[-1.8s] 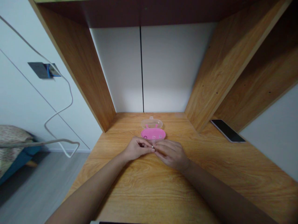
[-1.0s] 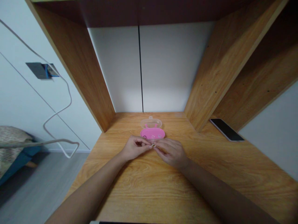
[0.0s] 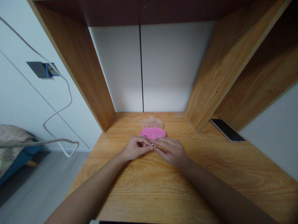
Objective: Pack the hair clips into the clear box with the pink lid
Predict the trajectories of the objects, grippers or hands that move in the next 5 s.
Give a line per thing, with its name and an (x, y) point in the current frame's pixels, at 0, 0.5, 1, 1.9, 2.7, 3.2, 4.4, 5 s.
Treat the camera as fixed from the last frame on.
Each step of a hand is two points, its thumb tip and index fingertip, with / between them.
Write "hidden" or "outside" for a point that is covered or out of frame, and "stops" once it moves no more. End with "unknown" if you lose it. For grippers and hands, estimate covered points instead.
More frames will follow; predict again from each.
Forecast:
small shiny ring: (153, 146) (154, 146) (163, 131) (160, 133) (161, 134) hidden hidden hidden
left hand: (154, 149)/(153, 148) (153, 148)/(153, 149) (150, 141)/(146, 127) (150, 143)/(145, 126) (150, 142)/(138, 121) (150, 141)/(143, 122) (154, 142)/(148, 127) (154, 141)/(148, 128)
right hand: (157, 149)/(153, 144) (157, 149)/(154, 147) (163, 133)/(164, 131) (165, 129)/(164, 126) (164, 133)/(169, 119) (158, 140)/(158, 132) (157, 142)/(160, 133) (156, 141)/(160, 133)

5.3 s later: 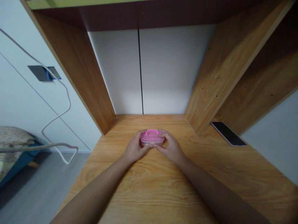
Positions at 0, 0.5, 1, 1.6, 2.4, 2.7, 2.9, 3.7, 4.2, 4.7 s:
clear plastic box with pink handle: (152, 138) (152, 138) (152, 138) (153, 138) (186, 126) (189, 126) stops
pink oval tray: (152, 137) (152, 137) (152, 137) (152, 137) (186, 125) (189, 125) stops
left hand: (152, 146)/(147, 132) (152, 145)/(147, 131) (151, 144)/(147, 132) (152, 146)/(144, 128) (137, 140)/(133, 143) (135, 141)/(132, 143) (135, 140)/(131, 143) (139, 146)/(136, 147) stops
right hand: (155, 145)/(158, 137) (155, 145)/(156, 137) (156, 144)/(157, 138) (157, 144)/(156, 134) (181, 129)/(190, 125) (185, 128)/(194, 126) (184, 127)/(192, 124) (161, 151)/(169, 154) stops

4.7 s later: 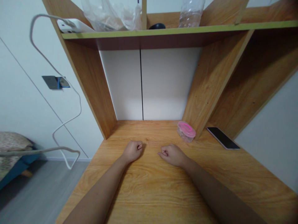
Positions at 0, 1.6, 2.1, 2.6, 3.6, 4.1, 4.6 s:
clear plastic box with pink handle: (186, 131) hidden (186, 131) (182, 131) (151, 145) stops
pink oval tray: (186, 130) hidden (186, 129) (182, 129) (151, 144) stops
left hand: (139, 150)/(137, 150) (139, 150)/(137, 151) (139, 150)/(138, 151) (140, 151)/(138, 151) (151, 154)/(149, 137) (153, 157)/(151, 139) (154, 155)/(152, 139)

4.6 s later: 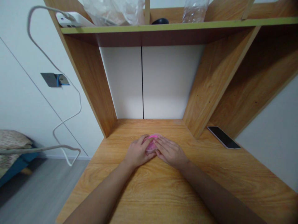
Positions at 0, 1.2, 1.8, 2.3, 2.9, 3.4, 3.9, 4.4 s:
left hand: (155, 153)/(153, 138) (154, 154)/(148, 132) (153, 154)/(142, 128) (153, 153)/(141, 127) (153, 153)/(140, 127) (153, 154)/(146, 130) stops
right hand: (158, 150)/(152, 143) (159, 149)/(155, 144) (167, 140)/(165, 139) (165, 142)/(161, 135) (162, 145)/(158, 136) (159, 149)/(157, 136) stops

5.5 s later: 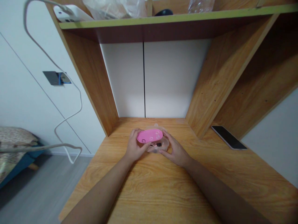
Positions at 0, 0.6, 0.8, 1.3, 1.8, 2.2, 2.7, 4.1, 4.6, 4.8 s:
clear plastic box with pink handle: (158, 144) (156, 141) (156, 140) (155, 141) (156, 141) (156, 140) (155, 140) (157, 139) (160, 137) (161, 136)
pink oval tray: (150, 136) (137, 129) (134, 129) (134, 134) (132, 136) (133, 134) (133, 134) (128, 132) stops
small shiny ring: (157, 133) (144, 125) (141, 125) hidden hidden hidden hidden hidden hidden hidden
small dark ring: (143, 141) (135, 135) (132, 134) (132, 137) hidden hidden hidden (144, 139) stops
small silver ring: (151, 139) (141, 131) (137, 131) hidden hidden hidden hidden (141, 140) stops
left hand: (150, 142)/(145, 132) (141, 134)/(133, 127) (138, 133)/(129, 126) (139, 137)/(130, 131) (127, 129)/(129, 131) (130, 132)/(133, 131) (131, 133)/(135, 132) (126, 135)/(127, 128) (126, 137)/(124, 128) (128, 135)/(129, 128)
right hand: (161, 151)/(162, 131) (161, 150)/(162, 131) (161, 149)/(162, 131) (160, 149)/(162, 132) (160, 149)/(161, 131) (161, 148)/(162, 132) (161, 148)/(162, 132) (162, 149)/(161, 132) (166, 146)/(164, 129) (167, 146)/(164, 130)

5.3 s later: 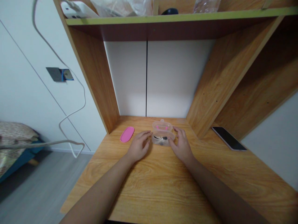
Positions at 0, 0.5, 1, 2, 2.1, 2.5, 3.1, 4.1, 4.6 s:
bunch of black and metallic hair clips: (161, 138) (161, 138) (160, 139) (159, 141) (158, 142) (158, 143) hidden (158, 146) (159, 150)
left hand: (148, 142)/(154, 134) (150, 144)/(155, 135) (152, 144)/(150, 129) (154, 149)/(153, 135) (154, 149)/(154, 136) (154, 149)/(154, 137) (151, 147)/(153, 135) (149, 145)/(154, 134) (148, 144)/(153, 134)
right hand: (170, 137)/(172, 127) (171, 136)/(174, 128) (168, 139)/(170, 127) (168, 139)/(169, 127) (169, 138)/(171, 127) (170, 138)/(170, 128) (171, 138)/(169, 132) (176, 141)/(171, 142) (176, 141)/(171, 143)

